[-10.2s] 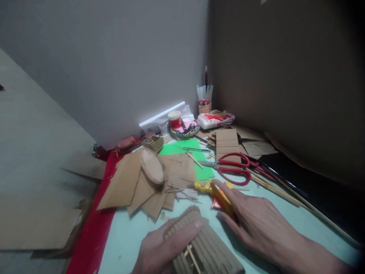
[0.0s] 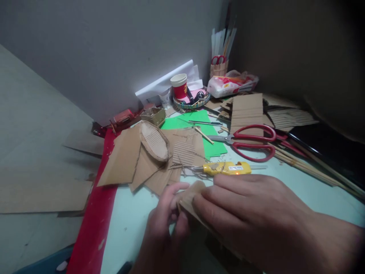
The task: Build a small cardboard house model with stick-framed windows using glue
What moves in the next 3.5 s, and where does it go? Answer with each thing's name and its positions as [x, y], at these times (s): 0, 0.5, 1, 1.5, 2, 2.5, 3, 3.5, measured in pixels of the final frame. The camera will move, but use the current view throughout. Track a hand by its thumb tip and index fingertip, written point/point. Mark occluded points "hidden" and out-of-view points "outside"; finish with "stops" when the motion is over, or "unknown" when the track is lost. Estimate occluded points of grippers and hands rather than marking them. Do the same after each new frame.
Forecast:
corrugated cardboard house model with stick windows: [193, 202] [197, 206] [189, 194] [177, 188] [189, 181] [199, 174] [210, 154] [214, 159]
left hand: [191, 200]/[189, 188] [189, 197]/[192, 198] [172, 187]/[178, 179] [162, 184]/[161, 169] [167, 188]/[161, 171] [188, 193]/[168, 172] [178, 192]/[170, 182] [152, 180]/[153, 174]
right hand: [211, 201]/[209, 221] [208, 199]/[190, 195] [218, 157]/[194, 142] [196, 213]/[184, 142] [185, 197]/[188, 140] [196, 177]/[189, 139] [209, 161]/[194, 133] [221, 174]/[197, 143]

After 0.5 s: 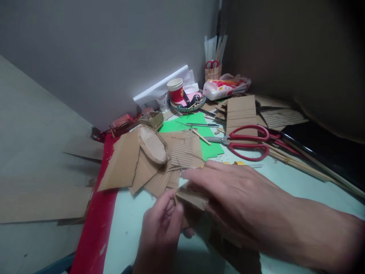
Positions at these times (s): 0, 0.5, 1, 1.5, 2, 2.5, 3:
corrugated cardboard house model with stick windows: [195, 205] [187, 195] [175, 189] [187, 182] [196, 175] [205, 155] [208, 160]
left hand: [187, 198]/[190, 199] [171, 188]/[176, 181] [160, 185]/[159, 171] [165, 190]/[160, 173] [185, 194]/[167, 174] [176, 193]/[168, 184] [150, 182]/[152, 177]
right hand: [205, 199]/[188, 195] [212, 158]/[189, 145] [194, 212]/[181, 145] [183, 198]/[185, 142] [193, 178]/[185, 141] [204, 161]/[190, 136] [215, 173]/[193, 145]

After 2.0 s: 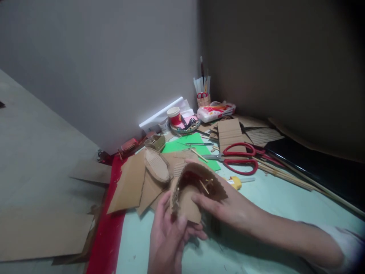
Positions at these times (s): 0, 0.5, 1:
corrugated cardboard house model with stick windows: [195, 190] [199, 172] [201, 176]
left hand: [186, 207]/[171, 192] [179, 207]/[172, 201] [157, 198]/[158, 195]
right hand: [192, 193]/[183, 162] [197, 178]/[187, 157] [205, 187]/[189, 165]

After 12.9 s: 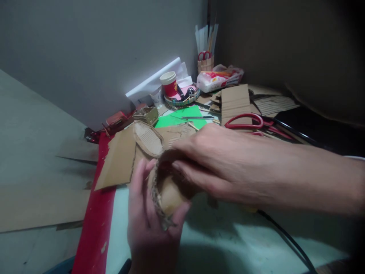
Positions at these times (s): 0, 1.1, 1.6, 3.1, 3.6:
corrugated cardboard house model with stick windows: [174, 186] [180, 189] [187, 192] stops
left hand: [184, 197]/[143, 162] [171, 189]/[141, 156] [167, 189]/[143, 156] unknown
right hand: [186, 168]/[179, 178] [191, 168]/[165, 156] [211, 172]/[177, 181] [205, 179]/[180, 181] [195, 172]/[181, 177]

